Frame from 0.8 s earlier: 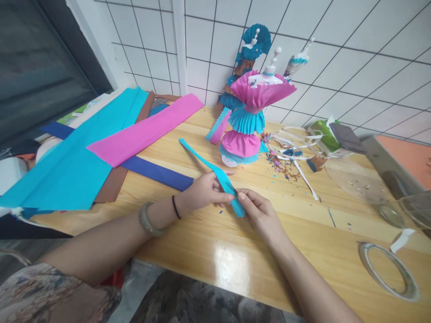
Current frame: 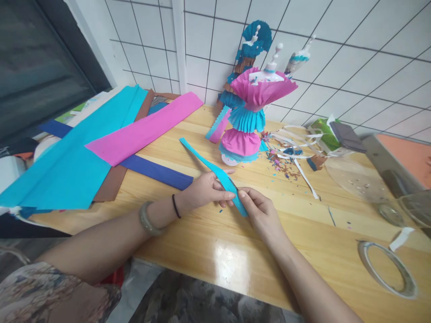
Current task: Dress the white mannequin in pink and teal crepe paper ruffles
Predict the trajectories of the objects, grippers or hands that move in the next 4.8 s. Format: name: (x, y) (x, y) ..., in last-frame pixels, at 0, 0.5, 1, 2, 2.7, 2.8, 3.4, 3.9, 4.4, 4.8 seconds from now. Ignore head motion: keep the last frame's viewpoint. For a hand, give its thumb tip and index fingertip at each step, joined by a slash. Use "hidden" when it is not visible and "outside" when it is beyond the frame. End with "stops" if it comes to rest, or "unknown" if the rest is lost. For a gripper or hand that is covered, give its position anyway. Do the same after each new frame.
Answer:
narrow teal crepe paper strip: (220, 174) (219, 173) (219, 175) (221, 175) (221, 174) (221, 174) (221, 175) (222, 179) (221, 185) (223, 183)
small yellow thread snips: hidden (240, 191) (250, 192) (236, 189) (237, 189) (237, 189) (238, 188) (246, 195) (244, 203) (244, 202)
left hand: (236, 197)/(233, 170) (235, 195)/(232, 167) (227, 180)/(226, 166) (230, 187)/(229, 166) (230, 185)/(229, 165) (230, 184)/(228, 165) (230, 185)/(228, 166) (230, 185)/(227, 173) (217, 173)/(220, 176) (217, 168)/(218, 169)
right hand: (238, 192)/(231, 198) (241, 190)/(233, 194) (236, 199)/(242, 182) (239, 197)/(229, 193) (239, 197)/(231, 194) (239, 197)/(231, 193) (240, 195)/(231, 194) (232, 200)/(235, 190) (232, 212)/(232, 195) (232, 208)/(235, 193)

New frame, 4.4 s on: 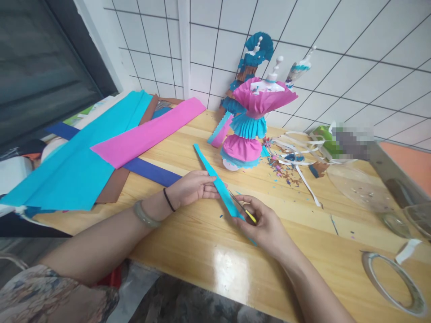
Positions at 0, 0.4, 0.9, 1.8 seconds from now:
narrow teal crepe paper strip: (222, 189) (224, 188) (231, 201) (227, 197)
left hand: (218, 178)/(221, 181) (218, 173)/(219, 174) (223, 181)/(226, 182) (203, 156)/(209, 158)

